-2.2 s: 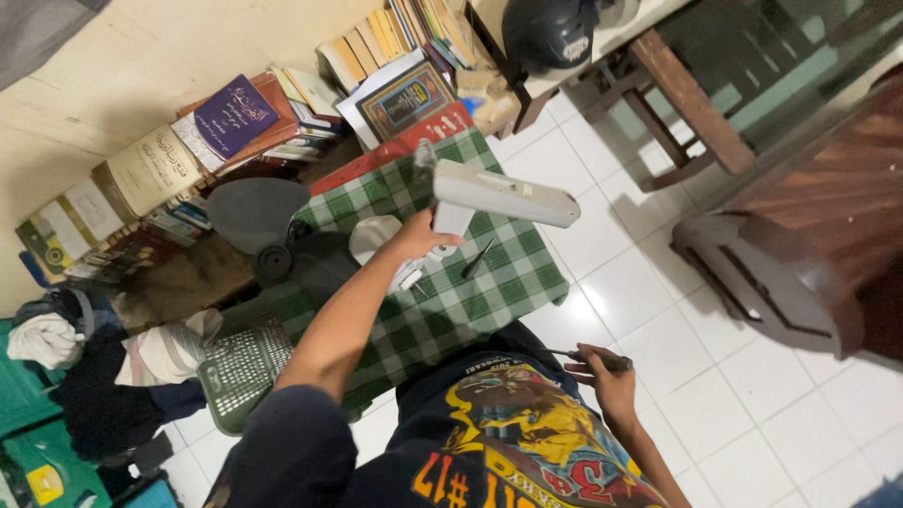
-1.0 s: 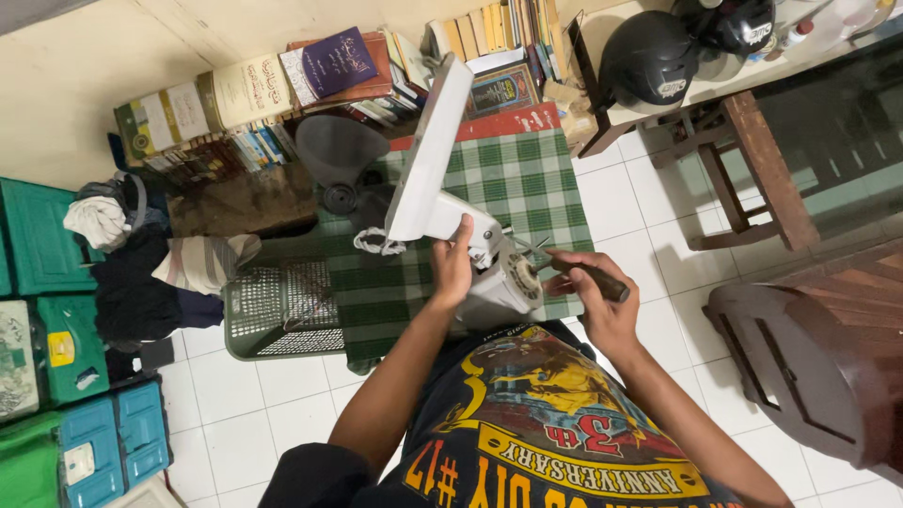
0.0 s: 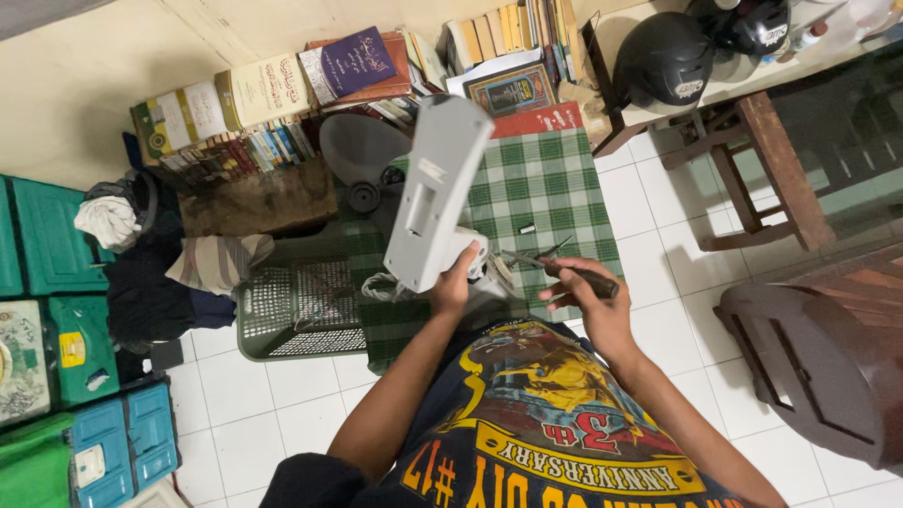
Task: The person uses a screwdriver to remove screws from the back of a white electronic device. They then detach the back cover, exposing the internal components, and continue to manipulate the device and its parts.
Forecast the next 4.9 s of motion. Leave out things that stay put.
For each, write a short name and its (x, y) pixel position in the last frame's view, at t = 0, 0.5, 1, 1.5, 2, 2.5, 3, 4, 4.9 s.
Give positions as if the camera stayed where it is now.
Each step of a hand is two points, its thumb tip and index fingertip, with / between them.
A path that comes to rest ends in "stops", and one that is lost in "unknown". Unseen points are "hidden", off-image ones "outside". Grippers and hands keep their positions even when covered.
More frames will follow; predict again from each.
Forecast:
white fan body with base: (439, 202) (427, 211) (434, 208) (450, 219) (482, 217) (502, 214) (461, 238) (419, 229) (428, 250)
dark-handled screwdriver: (567, 271) (550, 277) (550, 275) (542, 296) (566, 297) (557, 206) (492, 195) (464, 219) (477, 219)
left hand: (473, 246)/(464, 237) (466, 239)/(465, 239) (473, 248)/(462, 241) (478, 260)/(473, 255) (495, 275)/(488, 270) (506, 327)/(524, 324) (440, 194)/(399, 167) (396, 177)/(405, 160) (410, 204)/(426, 173)
right hand: (568, 273)/(555, 263) (544, 280)/(534, 270) (545, 280)/(532, 265) (545, 305)/(528, 280) (560, 279)/(548, 287) (521, 213)/(539, 222) (472, 218)/(485, 224) (478, 242)/(464, 210) (500, 233)/(488, 221)

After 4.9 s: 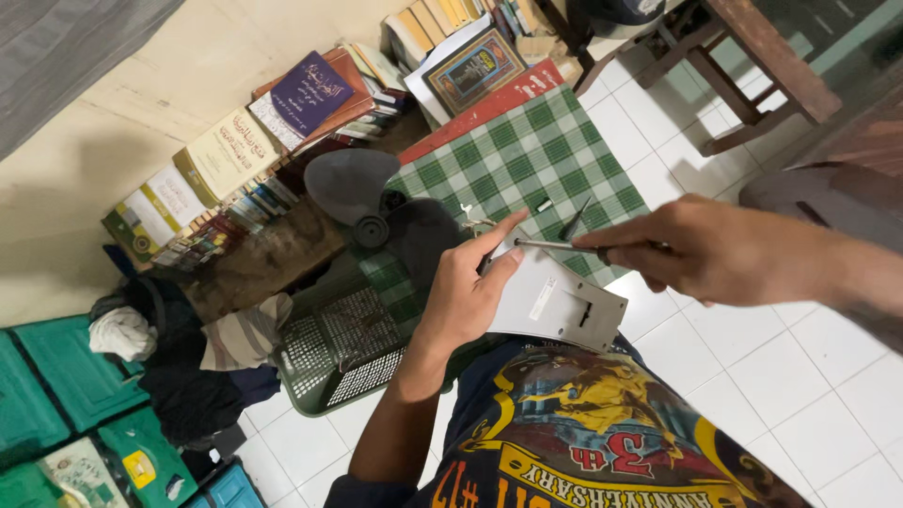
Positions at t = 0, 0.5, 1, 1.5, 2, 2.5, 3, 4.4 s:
white fan body with base: (550, 298) (565, 281) (567, 272) (559, 268) (558, 264) (552, 259) stops
dark-handled screwdriver: (593, 250) (589, 230) (604, 207) (592, 197) (587, 196) (558, 195) (560, 194) (553, 188)
left hand: (518, 255)/(520, 214) (532, 234)/(535, 191) (520, 214)/(531, 185) (513, 209)/(522, 180) (509, 202)/(519, 177) (504, 196)/(512, 173) (500, 197)/(511, 170) (496, 203)/(504, 187)
right hand: (633, 263)/(601, 246) (635, 249)/(610, 218) (606, 196)/(686, 225) (616, 214)/(666, 188) (616, 191)/(632, 175) (574, 193)/(589, 171) (592, 197)/(586, 151) (576, 218)/(623, 176)

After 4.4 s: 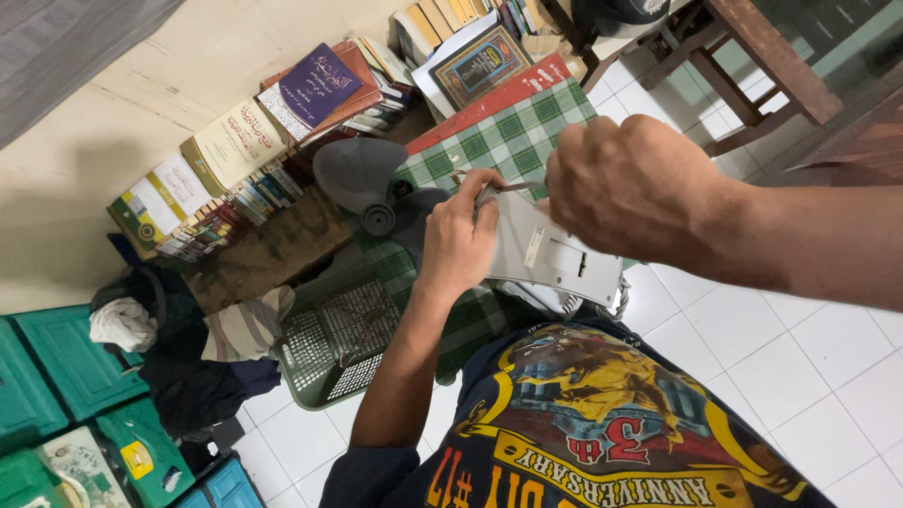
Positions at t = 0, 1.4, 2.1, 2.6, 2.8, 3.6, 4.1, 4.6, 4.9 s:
white fan body with base: (545, 250) (541, 251) (542, 249) (543, 256) (544, 254) (538, 259) (526, 266) (528, 260) (522, 249)
dark-handled screwdriver: (546, 183) (540, 183) (574, 185) (541, 184) (551, 190) (560, 194) (553, 203) (547, 195) (537, 201)
left hand: (490, 199)/(498, 182) (486, 203)/(491, 186) (490, 202)/(501, 183) (506, 199)/(503, 188) (509, 195)/(503, 190) (381, 208)/(378, 204) (383, 223)/(383, 217) (480, 249)/(468, 193) (471, 234)/(473, 210)
right hand: (568, 214)/(616, 173) (579, 189)/(591, 152) (576, 198)/(587, 190) (520, 216)/(527, 199) (527, 217)/(538, 215) (530, 221)/(540, 221) (521, 230)/(536, 233) (519, 223)/(535, 220) (551, 236)/(534, 197)

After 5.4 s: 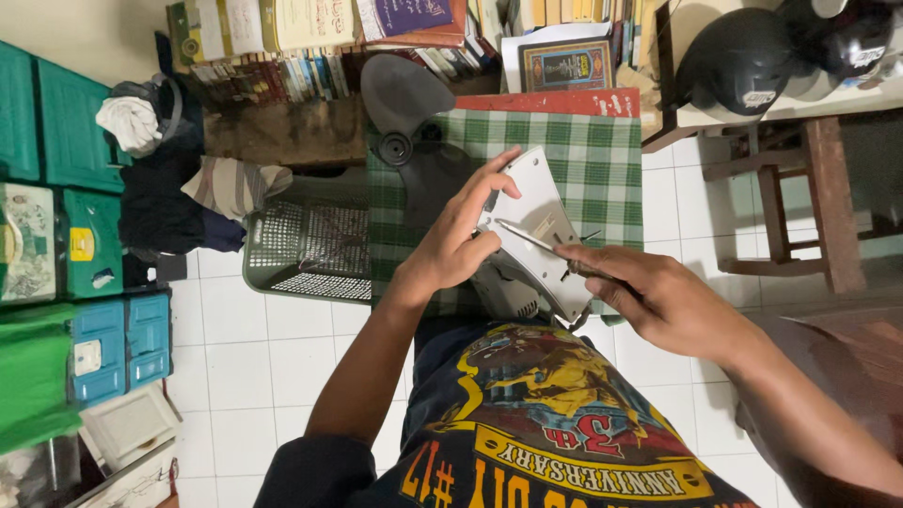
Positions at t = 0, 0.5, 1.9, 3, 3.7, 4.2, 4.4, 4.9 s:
white fan body with base: (538, 237) (552, 239) (568, 240) stops
dark-handled screwdriver: (564, 254) (579, 257) (610, 233) (614, 217) (621, 218) (619, 212) (622, 209) (614, 210)
left hand: (491, 233)/(511, 197) (514, 235)/(533, 197) (539, 232)/(553, 187) (539, 229)/(544, 198) (553, 239)/(544, 200) (552, 234)/(543, 197) stops
right hand: (591, 288)/(560, 248) (599, 283)/(570, 248) (629, 253)/(655, 218) (643, 236)/(664, 208) (677, 239)/(648, 202) (661, 230)/(636, 206) (654, 235)/(660, 202) (658, 222)/(666, 186)

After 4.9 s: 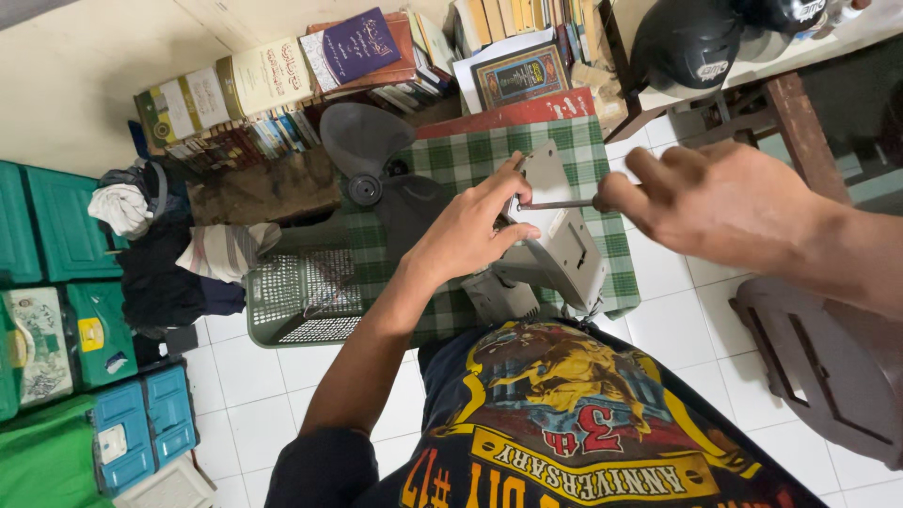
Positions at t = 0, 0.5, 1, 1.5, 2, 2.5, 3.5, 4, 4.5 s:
white fan body with base: (556, 231) (556, 229) (559, 232) (560, 233) (555, 234) (528, 244) (516, 256) (532, 255) (515, 256)
dark-handled screwdriver: (594, 202) (596, 197) (593, 200) (595, 189) (602, 173) (564, 205) (565, 240) (576, 242) (588, 241)
left hand: (536, 233)/(520, 196) (536, 228)/(518, 196) (536, 226)/(517, 196) (509, 210)/(507, 192) (510, 216)/(505, 199) (469, 223)/(467, 216) (377, 198)/(369, 199) (368, 185)/(361, 173) (498, 255)/(479, 179)
right hand: (638, 206)/(638, 171) (622, 213)/(651, 174) (625, 212)/(645, 168) (602, 195)/(624, 164) (576, 205)/(587, 191) (539, 238)/(547, 229) (538, 258)/(555, 252) (548, 257)/(566, 255) (583, 263)/(569, 250)

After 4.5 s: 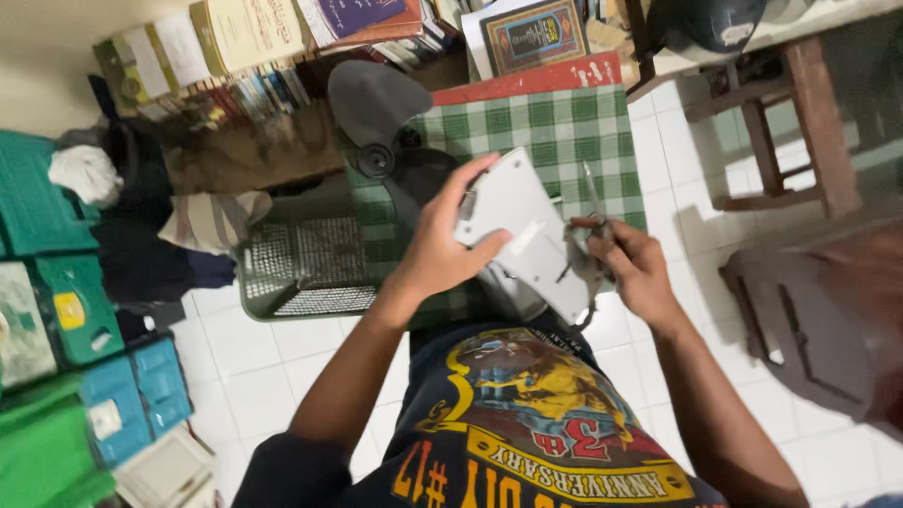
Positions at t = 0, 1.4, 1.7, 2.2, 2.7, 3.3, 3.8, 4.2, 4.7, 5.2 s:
white fan body with base: (526, 237) (445, 227) (450, 222) (467, 205) (480, 200) (485, 196) (456, 187) (467, 164) (494, 182) (494, 178)
dark-handled screwdriver: (598, 219) (505, 304) (507, 291) (501, 264) (523, 256) (531, 260) (524, 241) (548, 215) (561, 231) (549, 223)
left hand: (508, 235)/(491, 154) (446, 258)/(465, 210) (459, 258)/(472, 226) (479, 238)/(482, 216) (492, 234)/(493, 216) (499, 230)/(498, 205) (476, 218)/(467, 198) (478, 193)/(478, 164) (505, 210)/(503, 179) (506, 211)/(504, 188)
right hand: (591, 242)/(577, 227) (524, 332)/(511, 307) (524, 315)/(512, 298) (529, 283)/(515, 258) (542, 259)/(568, 255) (564, 266)/(513, 251) (543, 278)/(550, 261) (551, 218)/(570, 247) (579, 243)/(590, 246) (573, 232)/(582, 212)

